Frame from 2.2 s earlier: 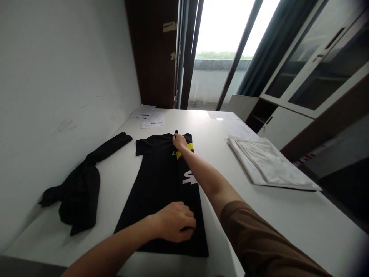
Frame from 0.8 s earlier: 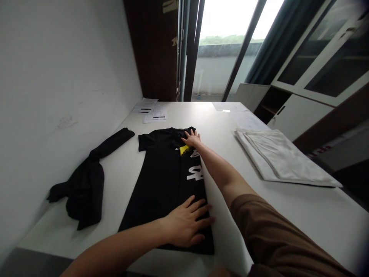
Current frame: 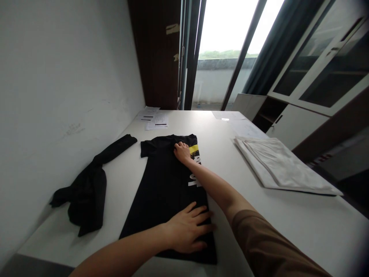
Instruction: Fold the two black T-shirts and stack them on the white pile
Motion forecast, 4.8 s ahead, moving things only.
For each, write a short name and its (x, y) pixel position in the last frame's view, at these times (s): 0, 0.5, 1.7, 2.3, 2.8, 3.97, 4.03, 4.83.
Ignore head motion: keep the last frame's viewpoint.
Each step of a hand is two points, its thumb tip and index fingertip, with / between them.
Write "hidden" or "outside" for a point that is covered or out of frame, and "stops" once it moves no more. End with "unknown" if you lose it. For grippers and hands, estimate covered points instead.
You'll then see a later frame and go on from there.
black T-shirt with white and yellow print: (170, 188) (169, 187) (170, 186) (171, 187) (171, 188) (171, 189) (172, 188) (181, 190)
left hand: (209, 249)/(218, 228) (208, 248)/(217, 228) (208, 246)/(218, 227) (187, 213)/(193, 195) (157, 191)/(161, 177) (151, 182)/(149, 173) (152, 183)/(150, 175) (166, 207)/(164, 207)
right hand: (175, 149)/(174, 147) (173, 149)/(172, 147) (184, 145)/(186, 140) (180, 149)/(181, 143) (168, 148)/(169, 144) (168, 131)/(166, 133) (172, 132)/(170, 133) (185, 141)/(180, 135)

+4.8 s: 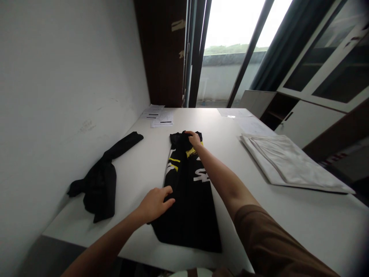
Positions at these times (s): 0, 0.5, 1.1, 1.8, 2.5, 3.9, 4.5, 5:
black T-shirt with white and yellow print: (187, 185) (190, 182) (190, 182) (190, 177) (190, 178) (190, 180) stops
left hand: (173, 199)/(171, 199) (201, 210)/(202, 205) (202, 216)/(207, 199) (202, 212)/(206, 196) (202, 211)/(206, 196) (201, 214)/(207, 198) unknown
right hand: (190, 138)/(185, 133) (200, 139)/(197, 135) (183, 135)/(183, 134) (176, 135)/(175, 133) (177, 131)/(176, 130) (194, 140)/(197, 137) (203, 142)/(201, 137) (194, 138)/(193, 136)

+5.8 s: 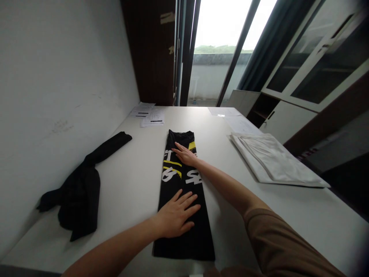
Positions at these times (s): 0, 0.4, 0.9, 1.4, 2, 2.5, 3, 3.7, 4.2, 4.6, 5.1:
left hand: (195, 225)/(201, 206) (200, 244)/(210, 222) (193, 228)/(199, 216) (191, 228)/(199, 213) unknown
right hand: (176, 154)/(172, 148) (172, 157)/(171, 148) (174, 158)/(170, 152) (174, 158)/(170, 152) (174, 157)/(170, 152) (174, 157)/(170, 152) (181, 148)/(179, 145) (183, 152)/(186, 150) (188, 150)/(188, 147) (183, 149)/(182, 148) (178, 154)/(179, 146)

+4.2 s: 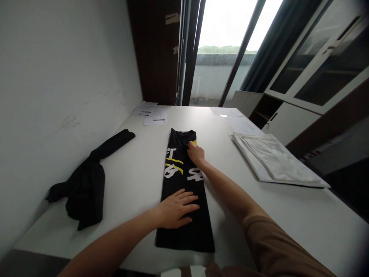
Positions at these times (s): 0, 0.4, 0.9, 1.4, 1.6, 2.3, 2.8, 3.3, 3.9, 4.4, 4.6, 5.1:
black T-shirt with white and yellow print: (184, 179) (184, 179) (183, 178) (183, 178) (183, 179) (184, 179) (187, 183) (188, 185) (188, 183) (192, 190) (200, 206) (191, 185)
left hand: (192, 223)/(201, 208) (192, 223)/(201, 208) (192, 222)/(201, 209) (192, 222)/(201, 209) (192, 222)/(201, 208) (193, 222)/(201, 208) (171, 198)/(183, 192) (153, 219)/(169, 203) (165, 219)/(179, 206) (172, 237)/(175, 238) (177, 221)/(176, 220) (179, 157)/(180, 159)
right hand: (191, 149)/(190, 146) (185, 147)/(184, 146) (180, 153)/(181, 145) (179, 154)/(178, 147) (179, 154)/(178, 147) (194, 171)/(189, 164) (215, 211)/(202, 198) (211, 222)/(196, 216) (201, 231)/(184, 219) (211, 222)/(200, 226) (218, 207)/(207, 218) (198, 156)/(196, 158)

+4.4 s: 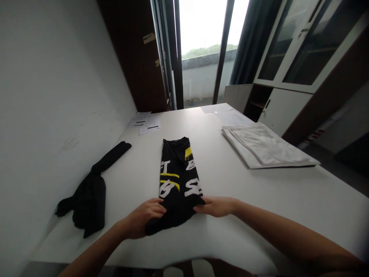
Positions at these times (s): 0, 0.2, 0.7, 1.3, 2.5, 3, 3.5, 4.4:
black T-shirt with white and yellow print: (178, 185) (184, 198) (183, 182) (182, 180) (180, 179) (180, 179) (179, 177) (178, 169)
left hand: (162, 229)/(166, 230) (163, 212)/(165, 214) (169, 158)/(171, 160) (164, 157)/(165, 154) (173, 162)/(172, 156) (202, 203)/(204, 187) (202, 205)/(209, 196) (197, 191)/(204, 185)
right hand: (193, 210)/(187, 216) (197, 196)/(192, 208) (186, 154)/(185, 156) (186, 152)/(187, 152) (180, 159)/(180, 152) (183, 155)/(184, 150) (184, 157)/(185, 148) (185, 150)/(179, 149)

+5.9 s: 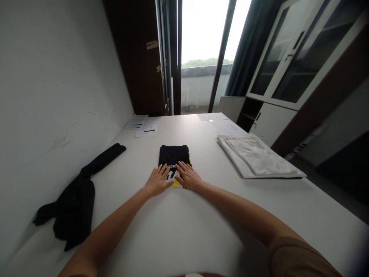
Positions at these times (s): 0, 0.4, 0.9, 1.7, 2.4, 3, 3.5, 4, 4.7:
left hand: (173, 182)/(171, 168) (172, 183)/(170, 168) (172, 184)/(171, 169) (171, 181)/(171, 170) (177, 164)/(176, 156) (173, 161)/(169, 155) (171, 159)/(167, 153) (170, 152)/(168, 148) (165, 162)/(164, 155)
right hand: (175, 177)/(176, 165) (175, 182)/(175, 166) (174, 185)/(172, 169) (177, 178)/(174, 167) (185, 169)/(182, 163) (178, 156)/(176, 149) (176, 155)/(178, 150) (183, 153)/(185, 146) (177, 157)/(179, 150)

